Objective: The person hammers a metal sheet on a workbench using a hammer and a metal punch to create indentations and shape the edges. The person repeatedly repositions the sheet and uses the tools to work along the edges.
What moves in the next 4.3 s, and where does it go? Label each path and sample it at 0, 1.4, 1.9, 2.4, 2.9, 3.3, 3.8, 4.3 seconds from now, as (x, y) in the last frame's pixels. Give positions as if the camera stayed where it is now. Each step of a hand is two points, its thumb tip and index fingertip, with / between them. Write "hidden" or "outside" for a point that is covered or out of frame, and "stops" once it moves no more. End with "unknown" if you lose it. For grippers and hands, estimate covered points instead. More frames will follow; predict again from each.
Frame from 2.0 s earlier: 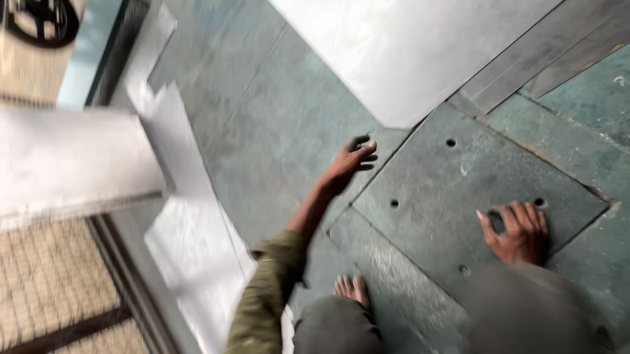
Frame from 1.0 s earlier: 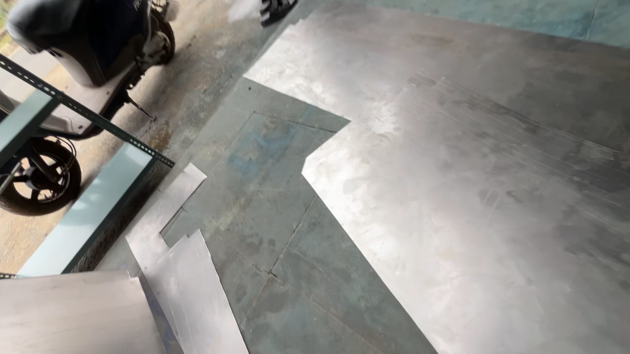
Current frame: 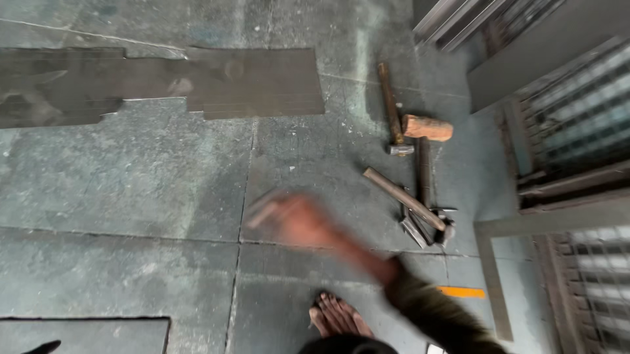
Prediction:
ball-peen hammer with wooden handle: (406, 202) (406, 202) (406, 202) (406, 202) (406, 202) (406, 202) (348, 136) (132, 253)
steel chisel: (414, 231) (455, 247) (280, 270) (201, 252) (220, 265) (241, 247) stops
thin pointed steel punch: (443, 208) (443, 208) (467, 234) (383, 223) (298, 213) (230, 204) (273, 212) (273, 212)
left hand: (347, 293)/(333, 284) (263, 268)/(243, 244) (294, 275)/(295, 267) (208, 255)/(216, 253) (222, 265)/(223, 246) (208, 243)/(221, 223) outside (127, 296)/(30, 319)
right hand: (274, 222)/(267, 219) (457, 251)/(463, 247) (469, 246)/(481, 228) (480, 244)/(482, 239) (393, 196)/(404, 197) (243, 269)/(248, 238) (328, 154)/(345, 131) (158, 248)/(119, 251)

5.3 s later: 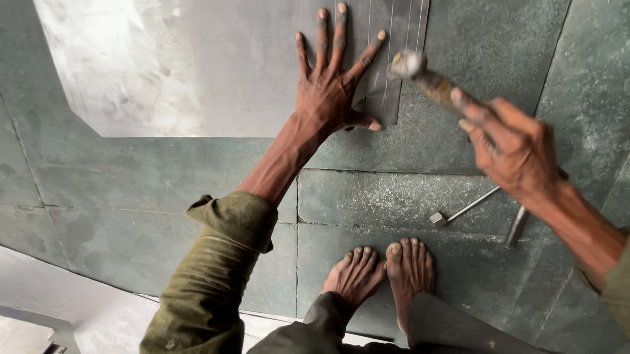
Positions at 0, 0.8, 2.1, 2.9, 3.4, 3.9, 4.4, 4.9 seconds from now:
ball-peen hammer with wooden handle: (458, 101) (427, 125) (472, 114) (429, 124) (402, 133) (399, 147) outside (590, 119)
steel chisel: (517, 226) (517, 226) (517, 226) (517, 226) (517, 226) (534, 215) (548, 206) (335, 66)
left hand: (371, 135)/(379, 37) (377, 135)/(382, 39) (374, 132)/(381, 38) (334, 69)/(343, 33) (342, 67)/(323, 41) (325, 60)/(318, 17) (521, 232)/(548, 235) (351, 77)/(347, 60)
right hand: (465, 126)/(456, 102) (436, 139)/(420, 114) (467, 131)/(465, 103) (443, 144)/(431, 119) (420, 145)/(401, 126) (414, 157)/(404, 131) (601, 204)/(606, 182) (526, 137)/(539, 123)

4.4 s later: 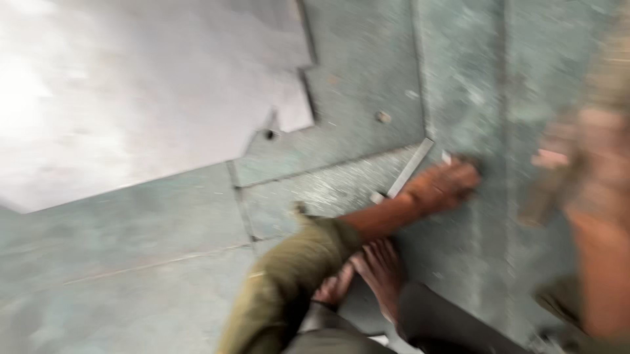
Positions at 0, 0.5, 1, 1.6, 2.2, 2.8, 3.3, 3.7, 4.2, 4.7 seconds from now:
large notched metal sheet: (143, 84) (143, 84) (143, 84) (143, 84) (143, 84) (143, 84) (143, 84) (146, 66) (150, 60) (171, 65)
ball-peen hammer with wooden handle: (586, 133) (434, 75) (363, 101) (332, 65) (349, 137) (393, 81) (432, 127) (459, 143) stops
steel chisel: (449, 160) (207, 79) (197, 49) (223, 60) (234, 54) (250, 44) (175, 126) (187, 197) (234, 186) (241, 185)
left hand: (444, 191)/(465, 187) (240, 88)/(235, 74) (211, 50)/(215, 49) (246, 67)/(242, 60) (247, 60)/(250, 59) (272, 60)/(266, 53) (200, 119)/(209, 125) (177, 173)/(195, 166) (237, 167)/(247, 180) (250, 166)/(258, 176)
right hand: (473, 146)/(474, 127) (410, 106)/(416, 92) (374, 130)/(374, 88) (363, 100)/(346, 60) (366, 160)/(353, 133) (412, 111)/(404, 95) (430, 118)/(429, 110) (311, 99)/(307, 93) (338, 72)/(337, 70) (342, 74)/(346, 79)

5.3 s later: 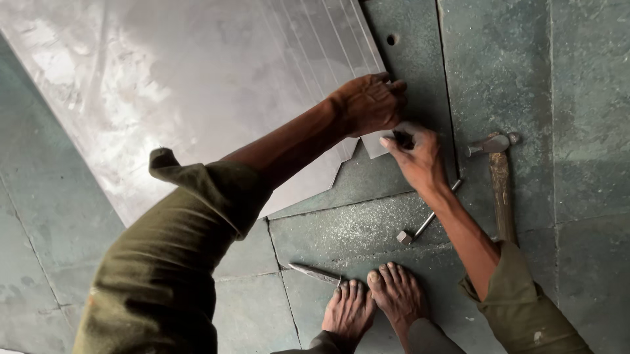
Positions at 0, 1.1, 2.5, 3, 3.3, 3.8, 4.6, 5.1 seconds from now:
large notched metal sheet: (202, 88) (205, 101) (184, 114) stops
ball-peen hammer with wooden handle: (502, 192) (502, 192) (465, 141) (407, 148) (406, 148) (452, 161) (411, 155) (406, 162)
left hand: (384, 110)/(378, 105) (380, 110)/(387, 112) (367, 150)/(323, 80) (361, 154)/(324, 84) (360, 163)/(322, 84) (354, 166)/(319, 85) (345, 175)/(318, 91) (346, 177)/(318, 89)
right hand: (380, 138)/(386, 132) (381, 142)/(393, 135) (464, 164)/(476, 127) (413, 159)/(415, 127) (426, 169)/(431, 136) (443, 196)/(454, 163) (406, 173)/(410, 143) (403, 177)/(406, 145)

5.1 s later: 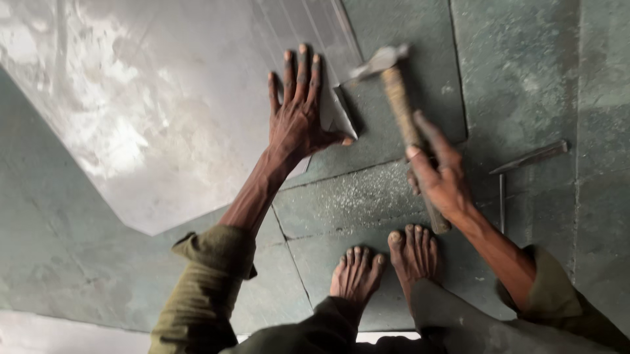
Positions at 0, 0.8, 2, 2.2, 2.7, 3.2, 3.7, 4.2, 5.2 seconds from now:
ball-peen hammer with wooden handle: (409, 136) (395, 152) (450, 148) (424, 160) (397, 143) (391, 113) (399, 143) (404, 155) (400, 141)
left hand: (350, 155)/(313, 63) (344, 159)/(313, 64) (352, 130)/(318, 33) (354, 125)/(322, 26) (350, 130)/(318, 30) (327, 142)/(323, 48) (331, 134)/(331, 55) (331, 130)/(344, 81) (356, 132)/(302, 62)
right hand: (409, 152)/(412, 117) (399, 169)/(400, 133) (451, 160)/(462, 123) (433, 176)/(436, 138) (413, 171)/(419, 138) (407, 150)/(407, 115) (425, 175)/(419, 143) (425, 194)/(420, 169) (415, 152)/(414, 118)

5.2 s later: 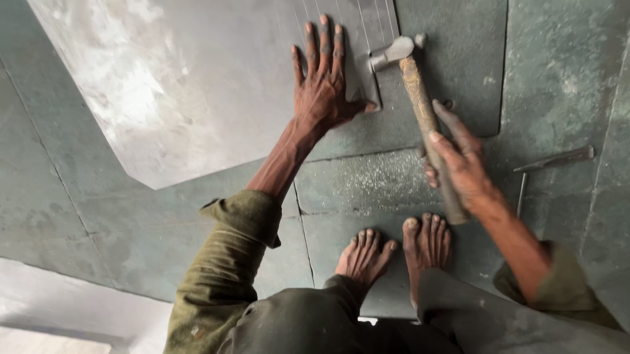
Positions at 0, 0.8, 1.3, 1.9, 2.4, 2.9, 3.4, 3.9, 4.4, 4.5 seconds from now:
ball-peen hammer with wooden handle: (427, 123) (410, 93) (426, 109) (420, 120) (413, 134) (431, 133) (415, 127) (432, 124) (422, 115) (414, 112)
left hand: (375, 113)/(336, 30) (373, 112)/(337, 27) (372, 111)/(335, 29) (363, 89)/(335, 23) unknown
right hand: (437, 138)/(439, 105) (423, 136)/(431, 108) (430, 151)/(439, 121) (428, 165)/(435, 134) (432, 173)/(438, 152) (429, 170)/(433, 145) (428, 166)/(430, 140) (436, 164)/(441, 139) (428, 156)/(432, 130) (430, 155)/(433, 130)

